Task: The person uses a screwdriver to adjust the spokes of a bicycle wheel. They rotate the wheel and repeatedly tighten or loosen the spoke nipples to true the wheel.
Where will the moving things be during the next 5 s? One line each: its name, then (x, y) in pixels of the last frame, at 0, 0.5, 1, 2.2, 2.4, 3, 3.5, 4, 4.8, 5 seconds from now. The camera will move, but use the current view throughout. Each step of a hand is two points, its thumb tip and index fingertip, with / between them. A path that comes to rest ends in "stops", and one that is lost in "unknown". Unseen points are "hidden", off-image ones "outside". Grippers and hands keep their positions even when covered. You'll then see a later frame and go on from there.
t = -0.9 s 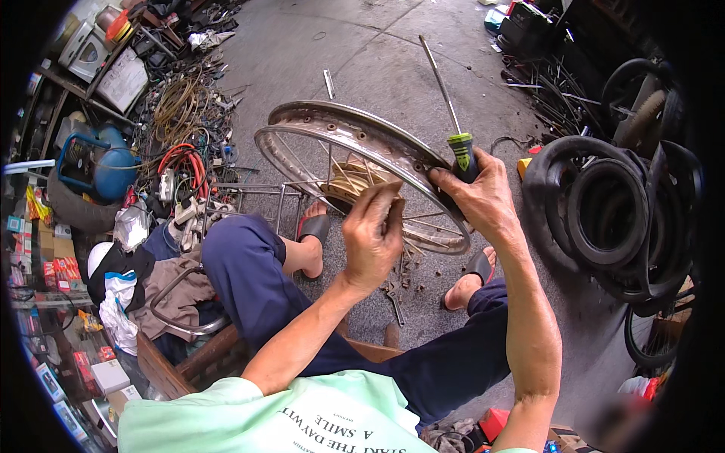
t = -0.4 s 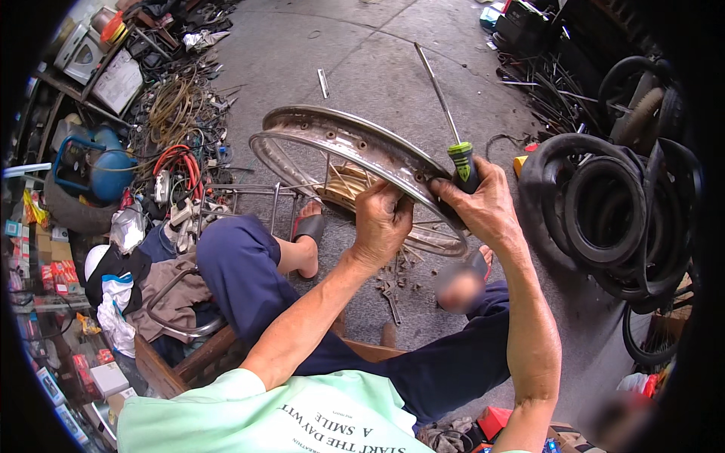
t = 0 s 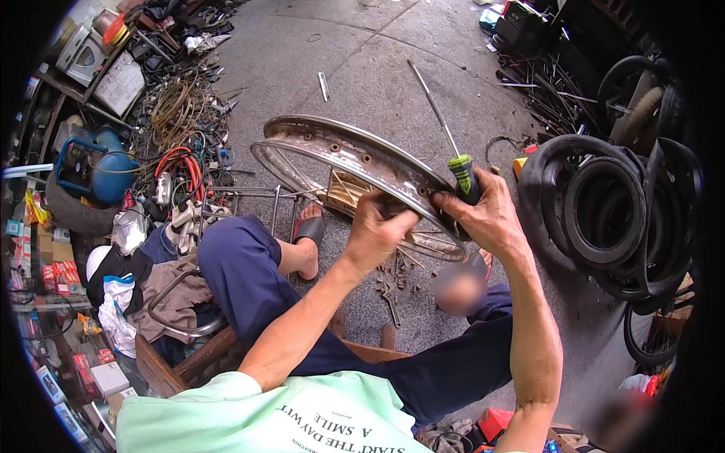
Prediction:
metal spoked wheel: (360, 187) (350, 196) (342, 203) (342, 201) (338, 200) (359, 211) (349, 203) (350, 206) (358, 211) (356, 211)
green and black screwdriver: (453, 147) (503, 213) (502, 294) (482, 218) (477, 216) (540, 297) (520, 301) (524, 300) (517, 322) (521, 320)
left hand: (411, 205)/(419, 199) (382, 161)/(400, 181) (388, 166)/(408, 186) (388, 165)/(411, 184) (379, 163)/(405, 182) (444, 241)/(458, 264) (429, 231)/(448, 238) (434, 246)/(453, 247) (440, 270)/(460, 263) (438, 271)/(458, 267)
right hand: (439, 198)/(450, 190) (519, 257)/(539, 229) (522, 347)/(547, 322) (510, 180)/(595, 138) (504, 207)/(593, 148) (557, 295)/(575, 316) (537, 336)/(560, 325) (534, 337)/(562, 330) (525, 361)/(550, 352) (528, 358)/(555, 345)

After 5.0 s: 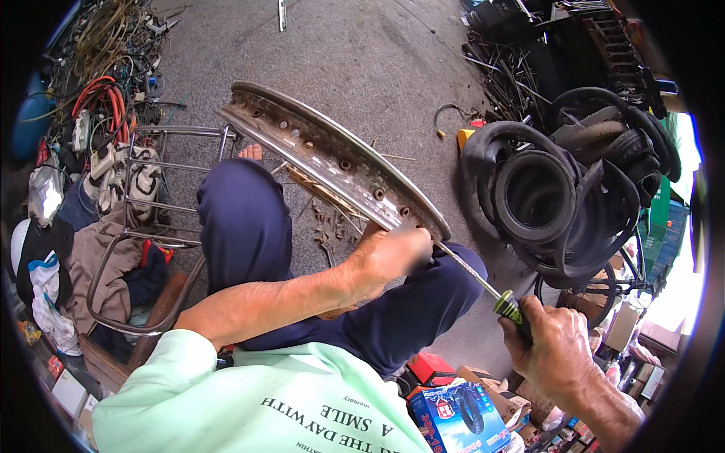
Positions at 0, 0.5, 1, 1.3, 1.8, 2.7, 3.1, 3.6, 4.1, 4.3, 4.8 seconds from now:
metal spoked wheel: (333, 170) (343, 152) (360, 135) (354, 125) (351, 120) (364, 156) (400, 174) (390, 177) (373, 201) (367, 204) (354, 203)
green and black screwdriver: (498, 298) (557, 246) (432, 138) (425, 114) (412, 106) (461, 188) (531, 212) (500, 244) (513, 278) (518, 290) (522, 286)
left hand: (419, 244)/(433, 240) (399, 139)/(402, 142) (392, 76)/(397, 87) (403, 102)/(389, 112) (403, 152)/(409, 139) (394, 123)/(362, 91) (442, 150)/(407, 133) (423, 133)/(393, 137) (406, 188)/(385, 181) (387, 206)/(379, 186) (401, 195)/(388, 189)
right hand: (506, 328)/(524, 319) (557, 284)/(568, 268) (420, 185)/(447, 162) (420, 173)/(435, 155) (409, 170)/(423, 147) (457, 222)/(473, 207) (529, 251)/(535, 238) (555, 283)/(548, 266) (565, 309)/(564, 295) (579, 327)/(588, 306) (577, 311)/(599, 289)

